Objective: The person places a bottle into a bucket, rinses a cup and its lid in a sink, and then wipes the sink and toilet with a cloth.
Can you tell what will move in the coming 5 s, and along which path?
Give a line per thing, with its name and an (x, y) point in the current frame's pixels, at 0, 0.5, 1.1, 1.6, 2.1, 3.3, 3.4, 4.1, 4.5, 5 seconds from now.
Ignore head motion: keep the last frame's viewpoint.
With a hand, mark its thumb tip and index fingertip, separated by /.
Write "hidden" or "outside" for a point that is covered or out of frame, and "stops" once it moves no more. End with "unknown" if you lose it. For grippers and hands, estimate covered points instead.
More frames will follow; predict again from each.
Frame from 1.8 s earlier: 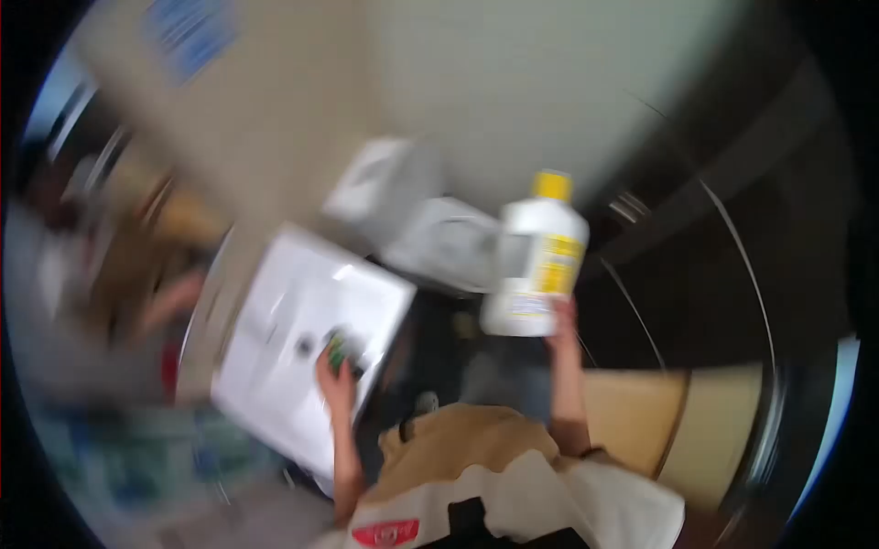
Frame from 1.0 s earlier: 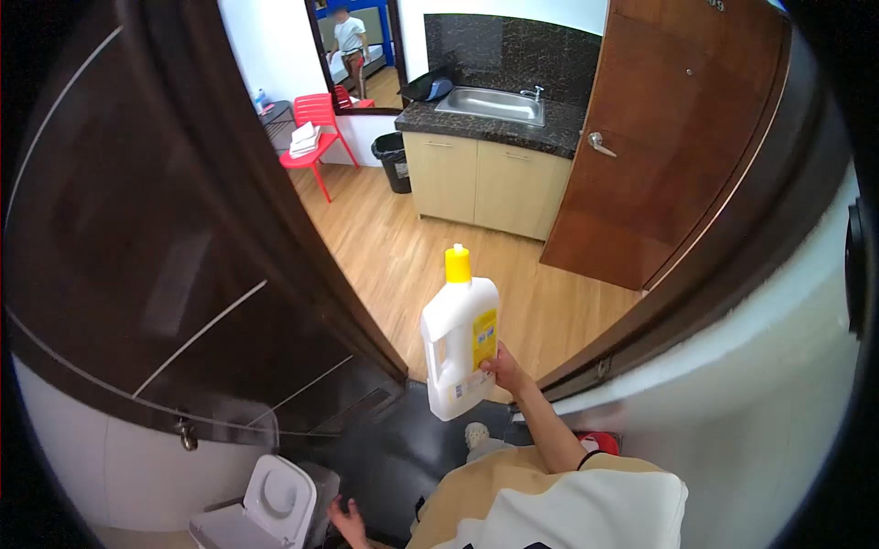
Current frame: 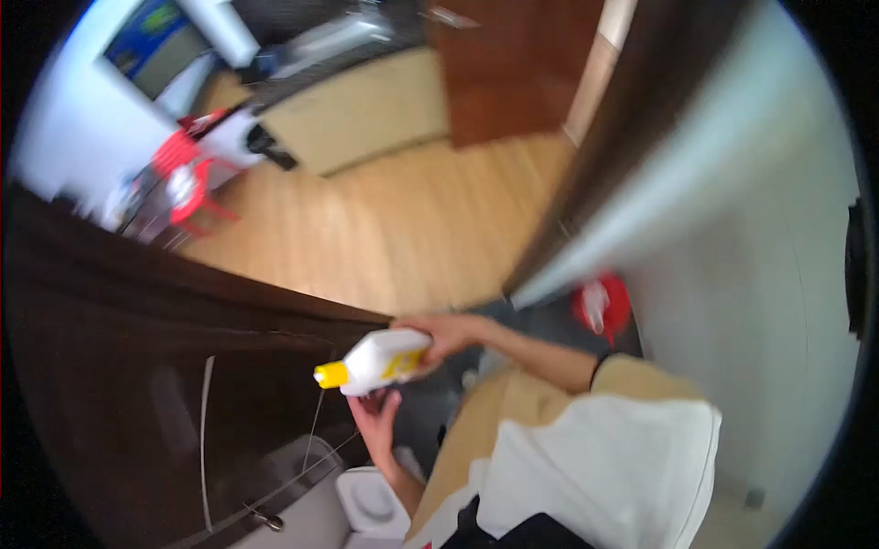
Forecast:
white cleaner bottle with yellow cap: (380, 361) (458, 314) (542, 317) (659, 247) (659, 247) hidden hidden hidden hidden hidden
left hand: (397, 396)/(356, 374) (437, 316)/(450, 291) (276, 404)/(279, 399) (519, 222)/(518, 223) (481, 149)/(479, 148) (371, 147)/(375, 151) (365, 150)/(367, 152) (280, 158)/(281, 159) (246, 177)/(247, 177) (196, 214)/(196, 215)
right hand: (422, 366)/(391, 335) (458, 337)/(473, 310) (536, 326)/(556, 327) (646, 249)/(652, 254) (605, 222)/(617, 226) (445, 112)/(449, 115) (430, 108)/(434, 111) (320, 125)/(321, 126) (246, 155)/(248, 156) (180, 178)/(180, 178)

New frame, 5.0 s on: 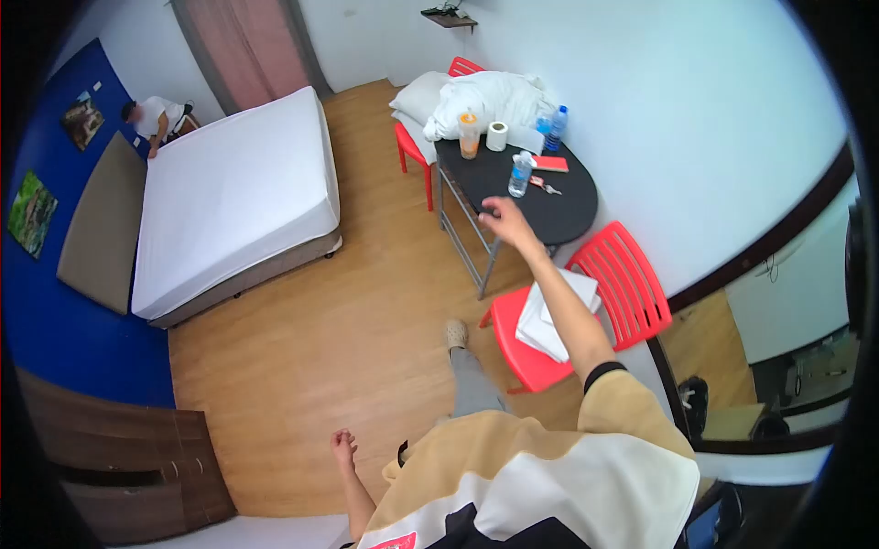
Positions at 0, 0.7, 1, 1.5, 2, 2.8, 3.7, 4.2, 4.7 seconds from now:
clear plastic cup with orange seal and straw: (470, 136) (449, 85) (431, 93) (535, 431) outside hidden hidden hidden hidden
left hand: (345, 431)/(345, 431) (340, 300)/(341, 305) (322, 220)/(319, 219) (509, 447)/(560, 420) outside unknown
right hand: (481, 218)/(485, 205) (451, 89)/(454, 78) (435, 105)/(441, 95) (520, 451)/(535, 454) outside unknown

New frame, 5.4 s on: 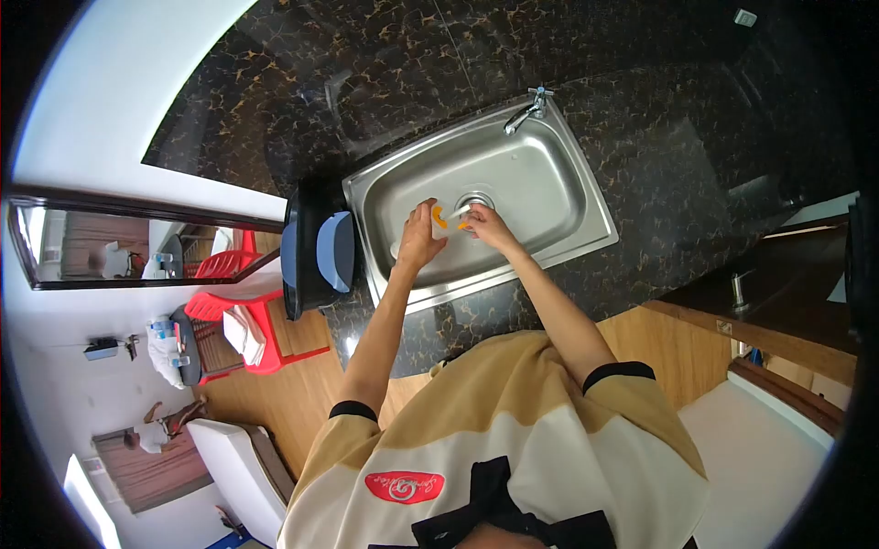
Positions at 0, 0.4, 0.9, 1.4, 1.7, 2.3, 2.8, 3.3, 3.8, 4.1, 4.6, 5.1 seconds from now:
clear plastic cup with orange seal and straw: (434, 224) (444, 217) (443, 204) (448, 202) (450, 201) (449, 198) (447, 199) (446, 199) (446, 200) (447, 201) (455, 196) (404, 198)
left hand: (444, 240)/(434, 201) (450, 231)/(450, 193) (451, 212)/(456, 179) (453, 210)/(460, 179) (457, 211)/(461, 180) (457, 211)/(461, 178) (455, 214)/(458, 181) (454, 215)/(456, 182) (454, 214)/(458, 182) (454, 214)/(458, 181) (460, 213)/(446, 174) (430, 209)/(388, 182)
right hand: (464, 217)/(462, 211) (470, 217)/(461, 204) (467, 194)/(459, 194) (469, 193)/(465, 192) (468, 197)/(462, 194) (468, 200)/(461, 192) (470, 203)/(460, 195) (469, 202)/(463, 192) (468, 206)/(464, 196) (468, 204)/(462, 196) (472, 195)/(462, 186) (435, 194)/(410, 171)

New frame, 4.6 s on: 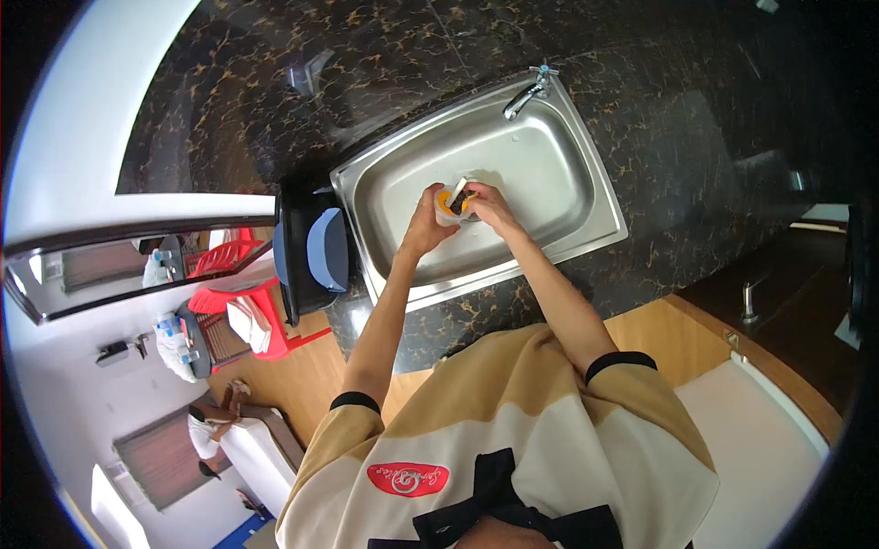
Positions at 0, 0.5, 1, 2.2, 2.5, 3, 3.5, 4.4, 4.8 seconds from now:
clear plastic cup with orange seal and straw: (452, 207) (392, 230) (373, 289) (356, 336) (359, 331) (360, 333) (350, 343) (352, 319) (371, 297)
left hand: (458, 227)/(441, 185) (422, 239)/(373, 209) (407, 300)/(356, 263) (379, 341)/(337, 327) (383, 338)/(341, 323) (384, 340)/(341, 323) (372, 352)/(332, 333) (374, 324)/(337, 309) (394, 306)/(352, 284)
right hand: (470, 205)/(459, 193) (426, 226)/(396, 201) (408, 289)/(368, 274) (453, 229)/(451, 228) (454, 225)/(449, 224) (458, 228)/(456, 225) (460, 235)/(459, 235) (441, 237)/(438, 235) (355, 303)/(346, 300)

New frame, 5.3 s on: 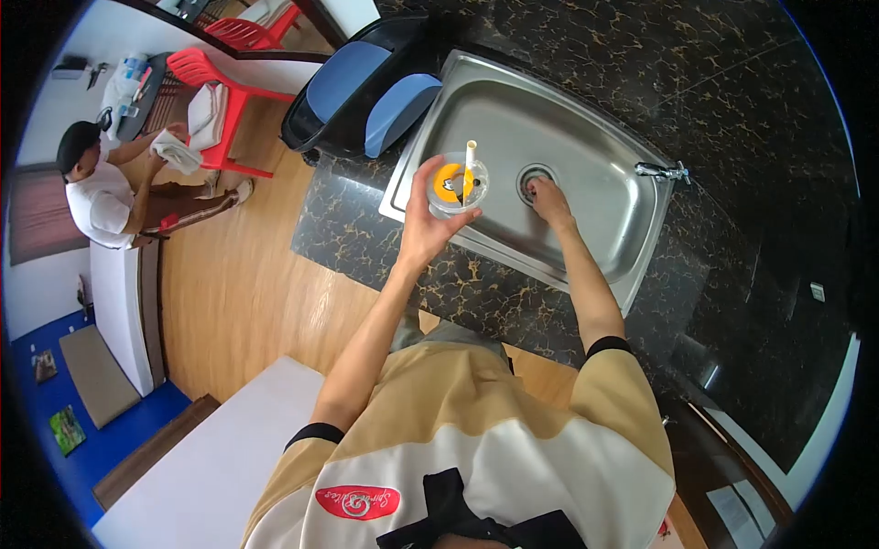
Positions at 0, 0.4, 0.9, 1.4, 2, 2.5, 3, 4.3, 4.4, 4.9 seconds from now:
clear plastic cup with orange seal and straw: (456, 185) (447, 192) (448, 194) (452, 203) (445, 203) (448, 207) (442, 209) (255, 95) (275, 92) (287, 122)
left hand: (478, 214)/(439, 159) (470, 222)/(428, 166) (470, 225)/(430, 169) (471, 235)/(434, 176) (466, 236)/(429, 179) (468, 240)/(432, 183) (462, 242)/(423, 184) (251, 99)/(237, 87) (268, 99)/(256, 83) (269, 198)/(264, 188)
right hand: (539, 194)/(532, 186) (535, 198)/(531, 192) (534, 194)/(529, 191) (534, 203)/(530, 201) (546, 195)/(538, 192) (534, 191)/(529, 186) (533, 189)/(530, 185) (349, 155)/(371, 151) (348, 161)/(370, 157) (427, 160)/(449, 159)

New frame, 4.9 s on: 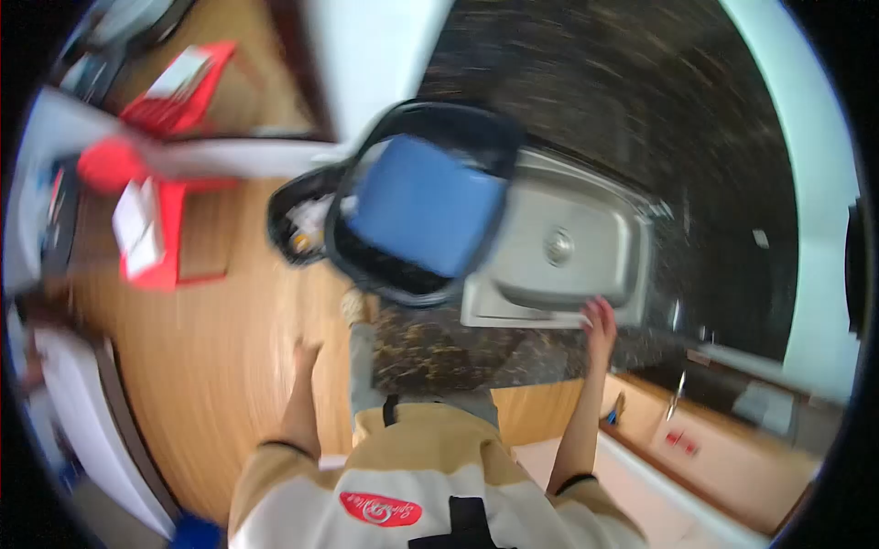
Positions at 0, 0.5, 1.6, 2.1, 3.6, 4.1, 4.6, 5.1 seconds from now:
left hand: (322, 340)/(302, 328) (572, 371)/(563, 365) (709, 227)/(702, 212) (658, 217)/(658, 219) (649, 213)/(650, 215) (653, 212)/(654, 213) (650, 218)/(653, 223) (646, 228)/(648, 226)
right hand: (594, 308)/(598, 297) (692, 249)/(683, 255) (657, 216)/(652, 216) (653, 214)/(648, 215) (655, 222)/(650, 215) (656, 212)/(649, 214) (659, 214)/(654, 217) (658, 218)/(651, 217)

